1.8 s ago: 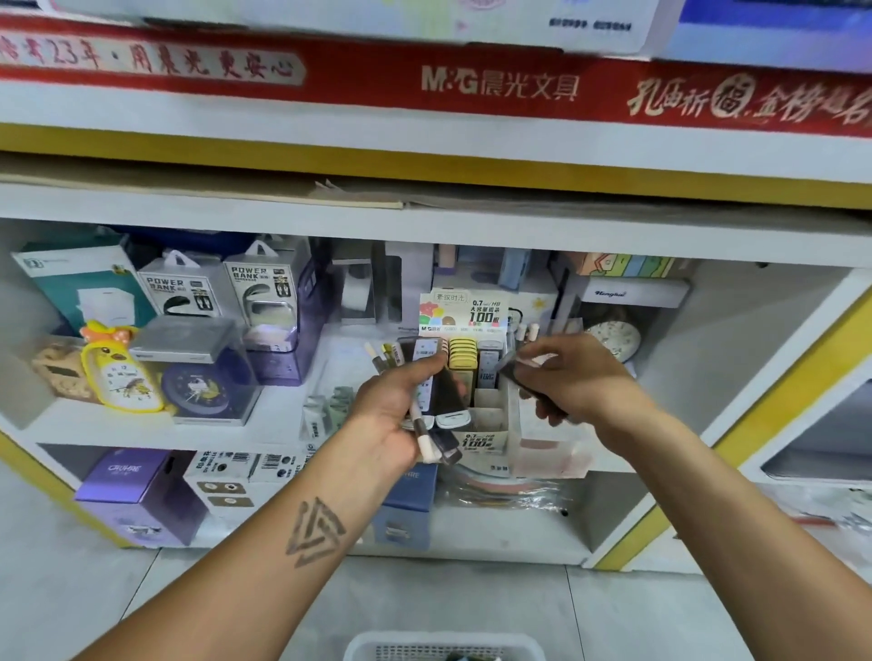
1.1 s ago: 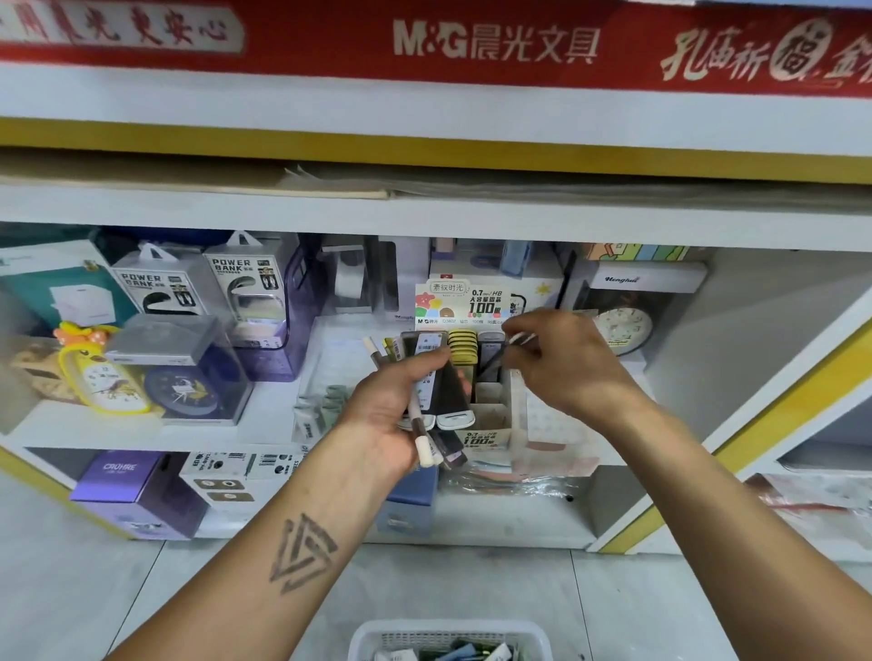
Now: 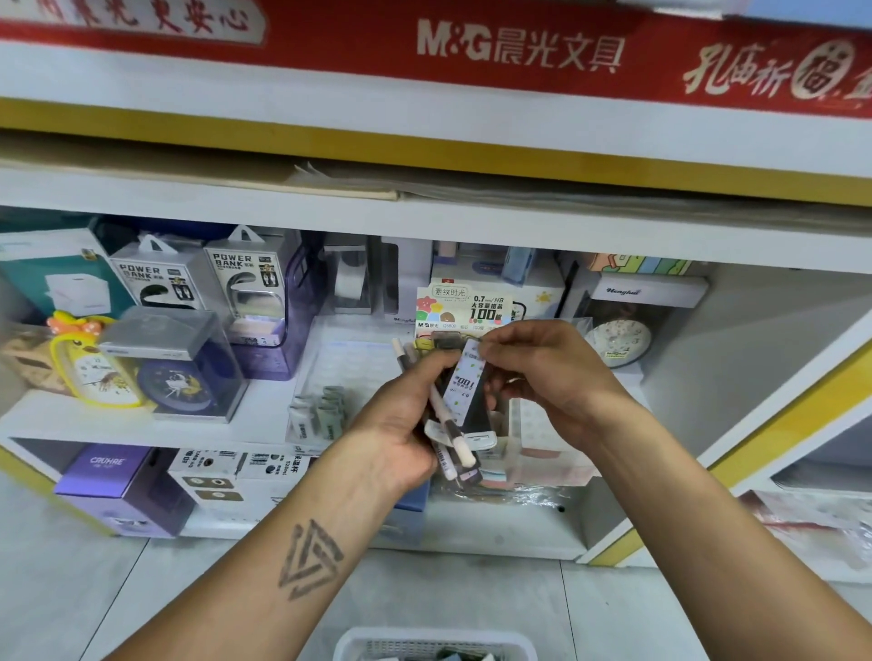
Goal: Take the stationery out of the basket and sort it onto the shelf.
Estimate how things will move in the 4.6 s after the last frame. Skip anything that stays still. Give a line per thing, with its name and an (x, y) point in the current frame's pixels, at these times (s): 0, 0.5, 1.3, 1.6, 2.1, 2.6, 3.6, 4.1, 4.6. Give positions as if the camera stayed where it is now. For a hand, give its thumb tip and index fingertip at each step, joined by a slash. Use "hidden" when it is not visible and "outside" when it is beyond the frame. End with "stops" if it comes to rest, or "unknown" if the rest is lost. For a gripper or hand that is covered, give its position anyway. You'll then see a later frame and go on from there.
white-capped pencil lead case: (463, 383) (507, 399) (508, 364) (490, 365) (490, 370) (489, 377) hidden hidden hidden
white-capped pencil lead case: (478, 417) (461, 408) (430, 386) (440, 385) (454, 390) (498, 325) (489, 369) hidden hidden
white-capped pencil lead case: hidden hidden hidden hidden (433, 400) (432, 363) (443, 369) (452, 376) (501, 357)
yellow pencil lead case: hidden hidden hidden hidden (400, 351) (400, 350) (410, 357) (423, 356) (438, 400)
pale pink pen: (437, 406) (431, 426) (408, 411) (420, 410) (423, 414) (419, 409) (419, 421) (425, 418) (417, 412)
left hand: (471, 363)/(481, 368) (482, 367)/(482, 371) (441, 352)/(442, 363) (441, 355)/(448, 363) (452, 356)/(458, 363) (449, 366)/(451, 365) (459, 374)/(457, 375) (457, 362)/(469, 367) (443, 383)/(453, 382)
right hand: (484, 350)/(480, 355) (473, 347)/(480, 352) (519, 336)/(509, 317) (509, 353)/(499, 343) (450, 372)/(467, 367) (517, 360)/(505, 323) (509, 354)/(498, 351) (462, 414)/(453, 384) (521, 342)/(515, 316)

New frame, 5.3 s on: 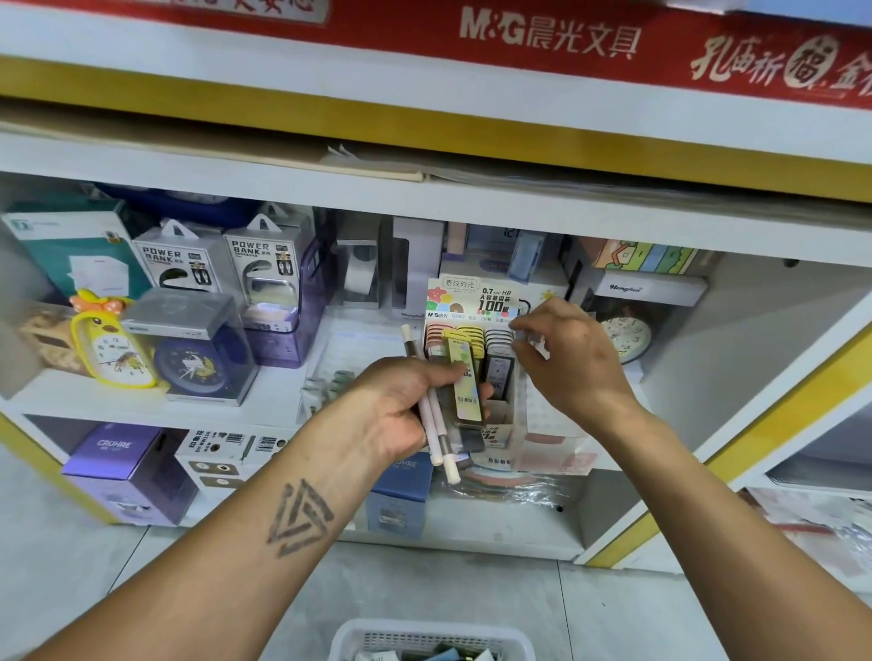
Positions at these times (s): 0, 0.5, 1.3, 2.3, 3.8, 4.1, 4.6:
white-capped pencil lead case: (470, 436) (465, 436) (424, 399) (506, 350) hidden hidden hidden
pink pencil lead case: hidden hidden hidden (436, 428) (446, 358) (440, 367) hidden
pale pink pen: (435, 410) (441, 421) (390, 403) (422, 419) (367, 420) (368, 409) (410, 403)
pale pink pen: (424, 406) (428, 409) (379, 400) (416, 412) (358, 406) (376, 393) (388, 397)
left hand: (470, 379)/(474, 373) (476, 371)/(476, 362) (419, 369)/(419, 363) (437, 399)/(452, 386) (400, 376)/(388, 374) (383, 376)/(395, 369) (421, 381)/(425, 361)
right hand: (519, 337)/(513, 323) (493, 337)/(498, 327) (485, 353)/(477, 349) (528, 319)/(533, 305) (462, 327)/(453, 324) (446, 339)/(438, 328) (421, 342)/(427, 339)

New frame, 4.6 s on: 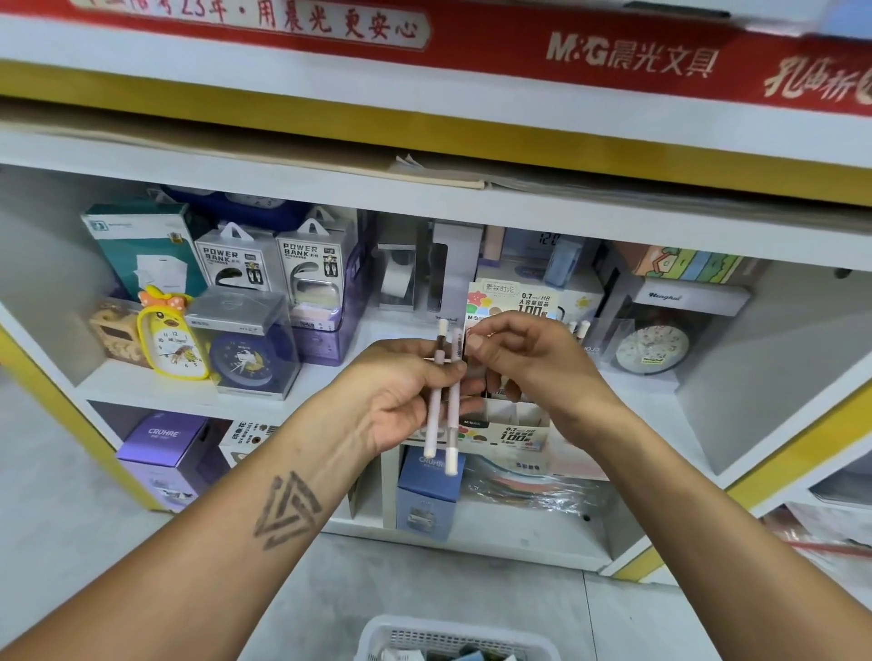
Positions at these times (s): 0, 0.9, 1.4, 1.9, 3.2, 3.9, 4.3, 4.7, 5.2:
pale pink pen: (454, 402) (630, 345) (588, 366) (578, 362) (573, 368) (573, 368) hidden hidden hidden
pale pink pen: (435, 395) (511, 418) (525, 408) (528, 403) (592, 380) (593, 373) hidden hidden hidden
left hand: (467, 380)/(470, 361) (528, 374)/(550, 382) (538, 387)/(558, 383) (538, 390)/(557, 373) (567, 440)/(567, 438) (561, 458)/(568, 451) outside/(417, 640) outside outside
right hand: (468, 343)/(473, 340) (679, 308)/(689, 297) (613, 340)/(608, 336) (596, 342)/(592, 341) (606, 353)/(607, 355) (608, 376)/(583, 357) outside outside outside

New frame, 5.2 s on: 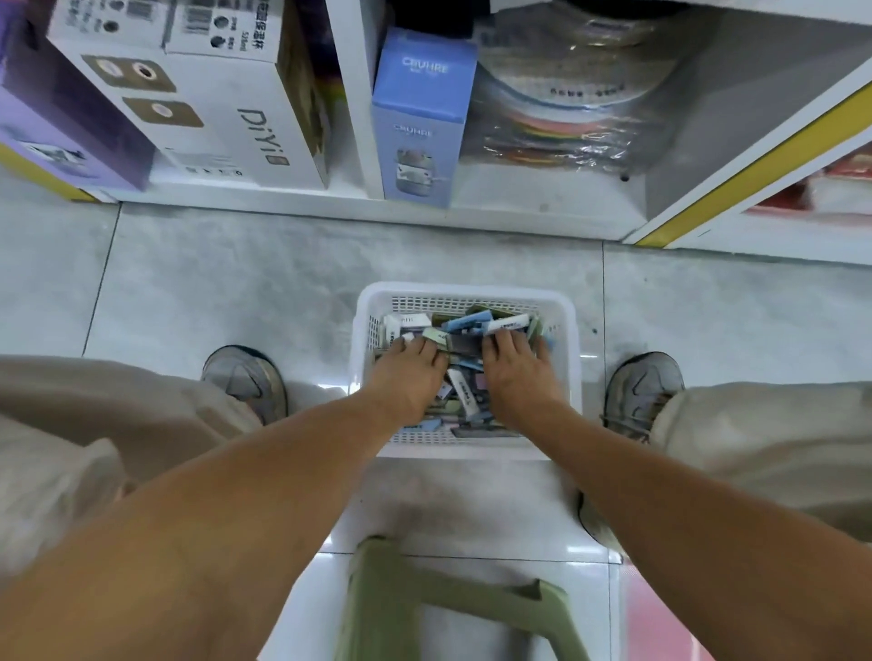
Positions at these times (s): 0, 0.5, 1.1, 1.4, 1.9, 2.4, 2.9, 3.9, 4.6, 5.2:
gray pen with white tip: hidden hidden hidden hidden (484, 312) (456, 292) (445, 297) (479, 317) (552, 269) hidden
pink pencil lead case: hidden hidden hidden hidden hidden hidden hidden (515, 289) (611, 224) hidden
pink pencil lead case: hidden hidden hidden hidden hidden (467, 404) (459, 403) (445, 425) (443, 347) outside
pink pencil lead case: hidden hidden hidden hidden hidden hidden hidden (469, 384) (472, 285) outside
bunch of pens and stationery: hidden hidden (456, 377) (449, 354) (465, 379) (448, 371) (442, 373) (441, 389) (435, 299) outside
left hand: (418, 394)/(435, 350) (419, 395)/(434, 357) (436, 388)/(447, 368) (429, 374)/(431, 360) (490, 371)/(485, 364) (469, 365)/(461, 332) (464, 366)/(467, 349) (473, 398)/(473, 379) (475, 293)/(480, 292) outside
right hand: (493, 384)/(491, 333) (488, 385)/(495, 352) (496, 358)/(508, 357) (518, 343)/(527, 347) (484, 344)/(468, 355) (473, 371)/(457, 356) (466, 362)/(471, 360) (476, 304)/(499, 303) (550, 257)/(577, 192) unknown

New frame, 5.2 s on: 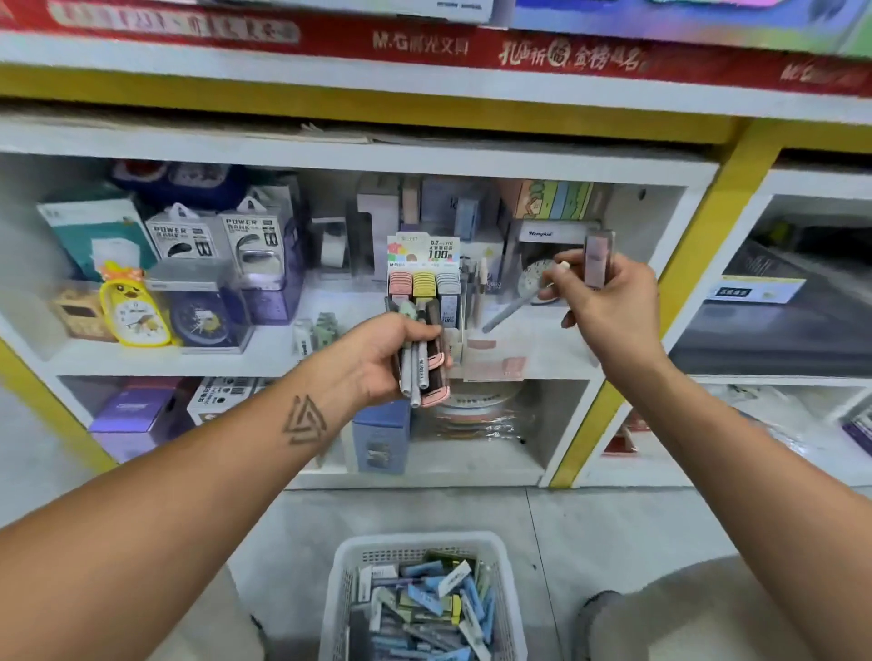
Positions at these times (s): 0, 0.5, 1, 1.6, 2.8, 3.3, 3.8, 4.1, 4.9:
gray pen with white tip: (518, 304) (500, 287) (492, 283) (477, 277) hidden hidden hidden hidden hidden
pink pencil lead case: (595, 260) (531, 262) (518, 267) (503, 270) (456, 280) (404, 299) (397, 304) hidden hidden
pink pencil lead case: (436, 380) (451, 339) (451, 335) (447, 334) (399, 310) (365, 311) (365, 321) (384, 318) (401, 261)
pink pencil lead case: (433, 331) (442, 292) (444, 293) (442, 293) (391, 272) (355, 275) (357, 284) (368, 282) (350, 296)
bunch of pens and stationery: (413, 356) (427, 319) (428, 310) (426, 309) (374, 294) (340, 297) (341, 301) (353, 303) (334, 303)
left hand: (439, 340)/(445, 343) (449, 303)/(454, 299) (452, 296)/(456, 294) (449, 296)/(453, 294) (397, 274)/(405, 274) (361, 275)/(364, 274) (363, 286)/(366, 284) (374, 286)/(378, 285) (349, 289)/(351, 285)
right hand: (559, 268)/(555, 267) (519, 265)/(531, 266) (505, 266)/(519, 271) (503, 267)/(496, 263) (475, 270)/(462, 252) (411, 283)/(413, 275) (407, 287)/(402, 285) (381, 305)/(393, 296) (421, 256)/(418, 257)

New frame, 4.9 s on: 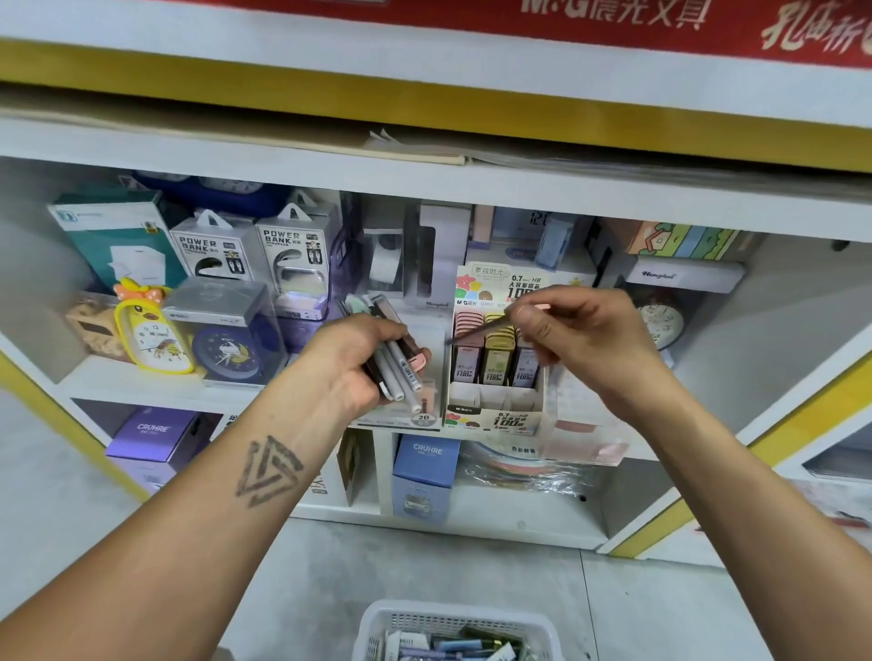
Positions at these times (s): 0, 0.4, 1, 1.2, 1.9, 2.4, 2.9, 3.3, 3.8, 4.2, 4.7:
pink pencil lead case: (488, 327) (480, 359) (462, 378) (462, 378) (462, 378) (462, 378) hidden hidden hidden hidden hidden
pink pencil lead case: (407, 349) (413, 344) (434, 357) (438, 350) (480, 324) (482, 335) (468, 359) (467, 372) (467, 376) stops
bunch of pens and stationery: (387, 357) (392, 363) (409, 372) (413, 370) (416, 375) (404, 372) (391, 370) (403, 374) (436, 378) (455, 372) (389, 352)
white rectangular eraser: hidden hidden hidden hidden hidden hidden hidden (427, 387) (467, 388) (502, 374) (509, 338)
left hand: (408, 338)/(410, 335) (417, 344)/(419, 340) (440, 360)/(444, 356) (439, 357)/(449, 350) (435, 353)/(451, 363) (417, 357)/(428, 361) (405, 353)/(416, 357) (421, 358)/(430, 364) (460, 361)/(474, 362) (477, 349)/(483, 347) (410, 332)/(417, 333)
right hand: (515, 320)/(508, 316) (480, 338)/(507, 355) (456, 347)/(466, 334) (442, 392)/(438, 350) (508, 303)/(497, 300) (507, 294)/(506, 296) (491, 325)/(488, 333) (488, 338)/(487, 338) (467, 347)/(463, 351) (510, 355)/(511, 346) (534, 324)/(536, 312)

